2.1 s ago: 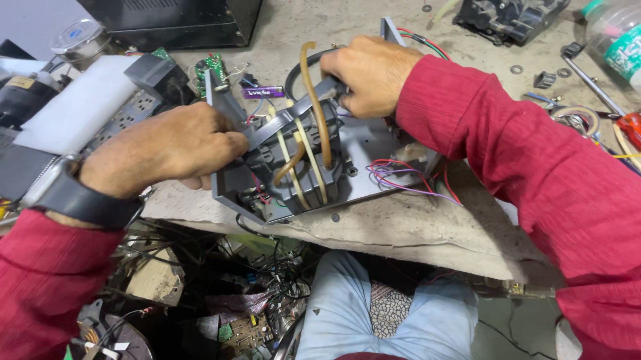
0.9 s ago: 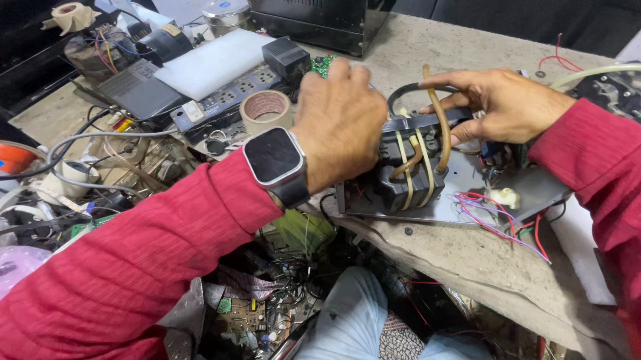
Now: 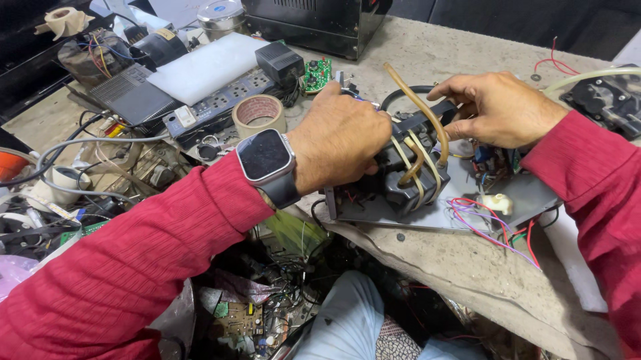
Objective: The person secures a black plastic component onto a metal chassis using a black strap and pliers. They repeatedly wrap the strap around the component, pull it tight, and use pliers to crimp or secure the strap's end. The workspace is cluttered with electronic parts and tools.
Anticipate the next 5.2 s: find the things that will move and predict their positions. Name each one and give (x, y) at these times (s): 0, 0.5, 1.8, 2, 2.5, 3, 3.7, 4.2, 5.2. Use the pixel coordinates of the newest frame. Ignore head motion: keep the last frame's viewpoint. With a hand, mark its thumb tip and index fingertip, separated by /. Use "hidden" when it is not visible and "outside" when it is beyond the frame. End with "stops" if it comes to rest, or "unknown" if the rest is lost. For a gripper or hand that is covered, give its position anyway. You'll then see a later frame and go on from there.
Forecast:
black metal strap bracket: (409, 124) (400, 128) (397, 131) (398, 131) (395, 134) (397, 133) (447, 62) (433, 130) (401, 287)
red-handled needle-nose pliers: hidden hidden hidden hidden hidden hidden hidden outside (425, 343)
left hand: (369, 172)/(364, 145) (367, 130)/(370, 97) (339, 140)/(333, 140) (341, 135)/(334, 141) (345, 163)/(335, 155) (351, 161)/(336, 148) (376, 131)/(365, 105) (583, 215)/(629, 90) (379, 316)/(385, 328)
right hand: (446, 134)/(433, 94) (444, 138)/(431, 99) (437, 135)/(433, 113) (439, 134)/(432, 112) (443, 127)/(430, 111) (452, 131)/(441, 114) (520, 28)/(512, 19) unknown

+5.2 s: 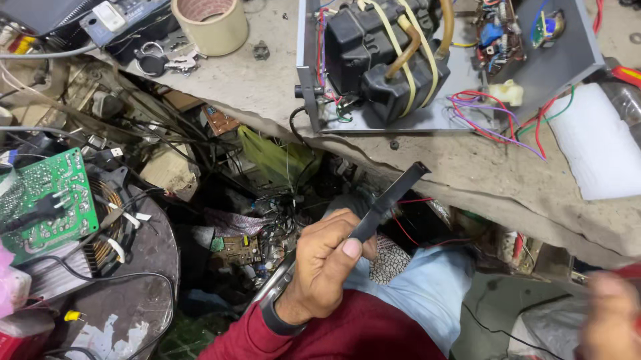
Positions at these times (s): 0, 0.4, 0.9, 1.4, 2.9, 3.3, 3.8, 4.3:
black metal strap bracket: (381, 208) (352, 223) (348, 229) (350, 234) (327, 234) (331, 226) (341, 226) (341, 223)
red-handled needle-nose pliers: (412, 261) (384, 255) (373, 256) (371, 262) (342, 249) (347, 246) (357, 246) (357, 243)
left hand: (356, 245)/(366, 254) (324, 260)/(336, 261) (315, 254)/(324, 259) (311, 258)/(320, 263) (317, 240)/(310, 245) (320, 239)/(315, 243) (335, 232)/(328, 241) (335, 232)/(331, 244)

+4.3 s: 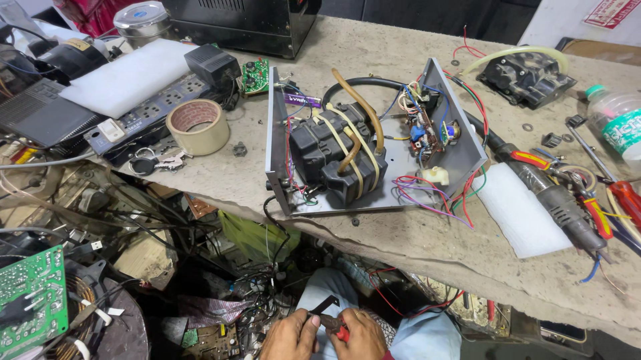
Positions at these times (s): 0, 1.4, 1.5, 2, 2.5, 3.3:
black metal strap bracket: (319, 308) (335, 355) (328, 338) (325, 299) (317, 313) (299, 317)
red-handled needle-nose pliers: (338, 329) outside outside (487, 287) (559, 213) (559, 213)
black smartphone: (563, 331) hidden hidden hidden hidden (356, 341)
left hand: (315, 318)/(311, 331) (325, 358)/outside (320, 351)/(314, 355) (322, 320)/(315, 316) (314, 331)/(312, 324) (312, 330)/(315, 321)
right hand: (334, 336)/(341, 318) outside outside (576, 293)/(606, 299) (574, 313)/(605, 305) (382, 350)/(377, 331)

